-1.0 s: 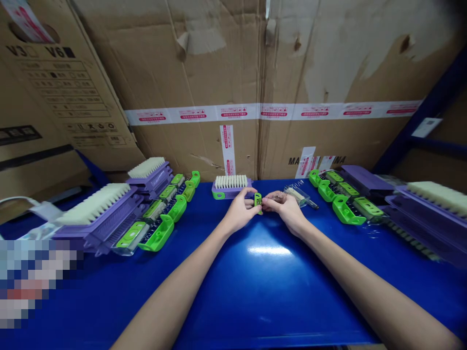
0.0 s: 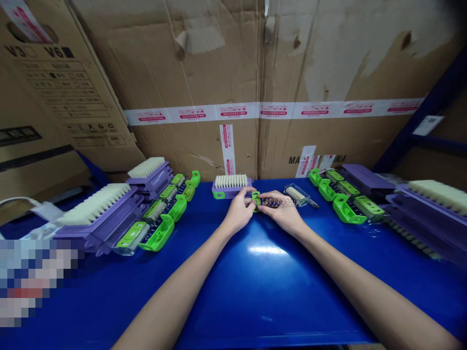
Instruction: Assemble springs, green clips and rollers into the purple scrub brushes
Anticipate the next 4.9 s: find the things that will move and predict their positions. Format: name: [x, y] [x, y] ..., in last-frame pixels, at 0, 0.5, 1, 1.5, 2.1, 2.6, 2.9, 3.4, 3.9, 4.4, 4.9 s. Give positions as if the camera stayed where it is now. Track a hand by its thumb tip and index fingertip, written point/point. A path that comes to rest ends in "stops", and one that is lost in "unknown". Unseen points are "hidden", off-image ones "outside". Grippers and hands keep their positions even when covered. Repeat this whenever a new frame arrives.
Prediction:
metal coil spring: [275, 203] [275, 204] [274, 201] [272, 200] [273, 203] [260, 201] [258, 195] [274, 203] [277, 206] [273, 209] [271, 209]
left hand: [259, 202]/[257, 192] [259, 200]/[257, 194] [256, 202]/[258, 193] [257, 205]/[259, 194] [258, 207]/[259, 195] [261, 208]/[264, 195] [263, 208]/[264, 195] [261, 207]/[261, 195] [264, 212]/[264, 196] [264, 210]/[269, 194] [263, 213]/[264, 193]
right hand: [258, 206]/[257, 197] [259, 205]/[256, 199] [257, 204]/[257, 199] [258, 206]/[256, 200] [258, 206]/[261, 202] [261, 204]/[255, 195] [262, 206]/[255, 197] [259, 206]/[257, 204] [263, 208]/[260, 208] [262, 206]/[260, 203] [258, 209]/[260, 207]

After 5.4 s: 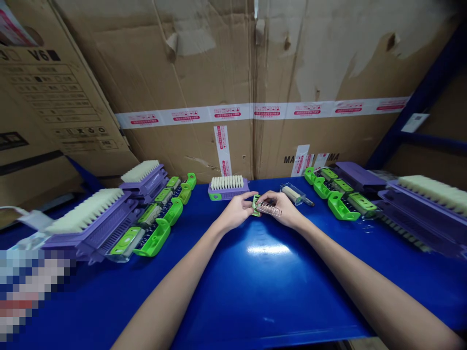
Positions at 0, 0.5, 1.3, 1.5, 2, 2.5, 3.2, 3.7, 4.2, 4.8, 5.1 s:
purple scrub brush with green end: [228, 188] [228, 188] [228, 188] [228, 188] [228, 188] [228, 188] [229, 188] [231, 191] [234, 196] [246, 192] [245, 193]
small green clip: [255, 206] [253, 199] [254, 198] [255, 198] [253, 194] [260, 193] [278, 190] [284, 185] [275, 189] [268, 187] [259, 187]
metal coil spring: [269, 208] [268, 203] [275, 196] [275, 195] [274, 195] [282, 186] [261, 186] [266, 190] [261, 196] hidden hidden
left hand: [259, 212]/[259, 192] [256, 208]/[254, 189] [260, 210]/[255, 189] [259, 210]/[256, 189] [257, 208]/[252, 187] [255, 206]/[252, 184] [235, 197]/[230, 182] [237, 201]/[228, 191] [241, 206]/[234, 180] [251, 202]/[242, 188] [247, 198]/[239, 180]
right hand: [256, 208]/[256, 206] [254, 205]/[251, 192] [256, 198]/[259, 194] [256, 197]/[262, 192] [254, 203]/[258, 188] [262, 198]/[267, 183] [276, 186]/[279, 177] [281, 182]/[282, 180] [271, 187]/[275, 179] [264, 190]/[269, 175] [260, 196]/[259, 181]

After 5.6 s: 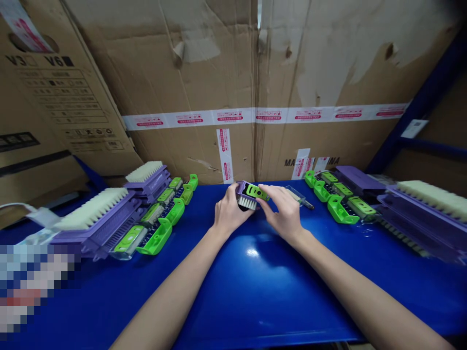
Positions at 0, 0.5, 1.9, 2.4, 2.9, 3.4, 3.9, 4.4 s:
right hand: [261, 200]/[256, 186] [262, 200]/[256, 188] [258, 200]/[253, 189] [258, 200]/[252, 191] [257, 199]/[250, 190] [255, 199]/[246, 191] [254, 200]/[250, 196] [254, 203]/[253, 200]

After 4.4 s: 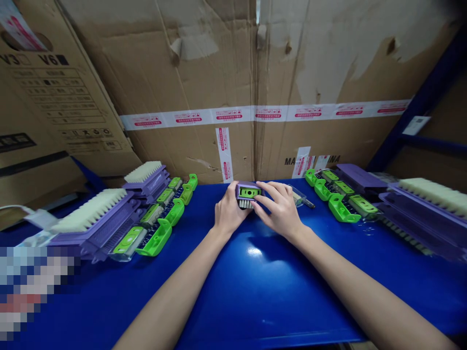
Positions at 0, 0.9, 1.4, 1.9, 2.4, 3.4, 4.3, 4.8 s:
purple scrub brush with green end: [246, 194] [236, 191] [236, 190] [234, 192] [236, 194] [237, 200] stops
small green clip: [249, 193] [241, 186] [241, 185] [249, 193] hidden hidden hidden hidden
beige roller block: hidden [275, 194] [275, 195] [275, 195] [275, 196] [263, 200] [262, 198] [260, 195]
clear plastic cover: hidden [275, 195] [274, 197] [282, 194] [283, 195] [287, 196] stops
left hand: [250, 203]/[237, 183] [241, 198]/[228, 179] [239, 198]/[228, 177] [235, 204]/[240, 181] [236, 205]/[244, 186] [252, 215]/[253, 186] [252, 211]/[247, 189] [251, 208]/[244, 187]
right hand: [255, 203]/[253, 199] [275, 189]/[277, 182] [276, 188]/[274, 190] [277, 192]/[284, 184] [276, 187]/[273, 176] [262, 192]/[264, 185] [258, 200]/[262, 181] [258, 200]/[261, 176]

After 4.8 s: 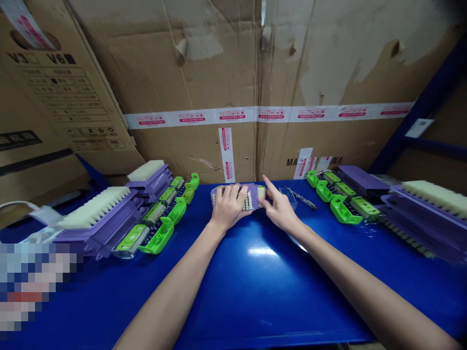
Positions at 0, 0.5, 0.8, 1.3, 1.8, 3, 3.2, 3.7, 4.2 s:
beige roller block: [262, 195] [261, 198] [263, 199] [262, 198] [252, 189] [261, 199] [261, 200] [262, 202] [266, 201]
clear plastic cover: [289, 197] [289, 197] [289, 197] [289, 197] hidden [266, 199] stops
left hand: [253, 208]/[246, 187] [245, 200]/[252, 190] [245, 198]/[252, 191] [246, 200]/[252, 190] [240, 199]/[239, 183] [248, 205]/[250, 189] [250, 208]/[251, 191] [254, 211]/[252, 191] [256, 210]/[254, 188]
right hand: [260, 200]/[263, 176] [265, 188]/[256, 189] [266, 189]/[257, 191] [264, 188]/[258, 190] [274, 188]/[268, 184] [264, 196]/[274, 175] [263, 198]/[272, 177] [262, 199]/[267, 180] [264, 195]/[267, 180]

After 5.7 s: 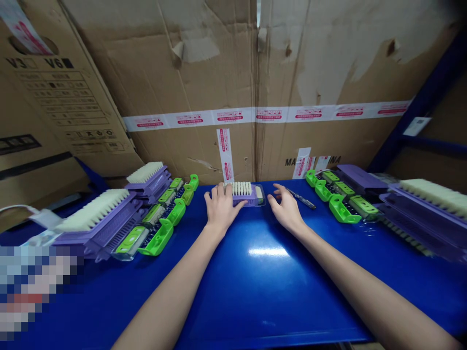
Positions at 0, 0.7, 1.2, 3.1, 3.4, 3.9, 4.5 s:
purple scrub brush with green end: [239, 194] [245, 196] [257, 192] [275, 194] stops
beige roller block: [259, 193] hidden hidden [265, 177] stops
clear plastic cover: [260, 195] hidden hidden [264, 179] [264, 179] [264, 179] hidden
purple scrub brush body: hidden hidden hidden hidden [354, 175] [321, 156] [231, 185]
left hand: [245, 201]/[230, 186] [250, 203]/[231, 186] [260, 196]/[252, 195] [232, 190]/[230, 202] [233, 190]/[227, 203] [233, 190]/[228, 202] [231, 181]/[234, 190]

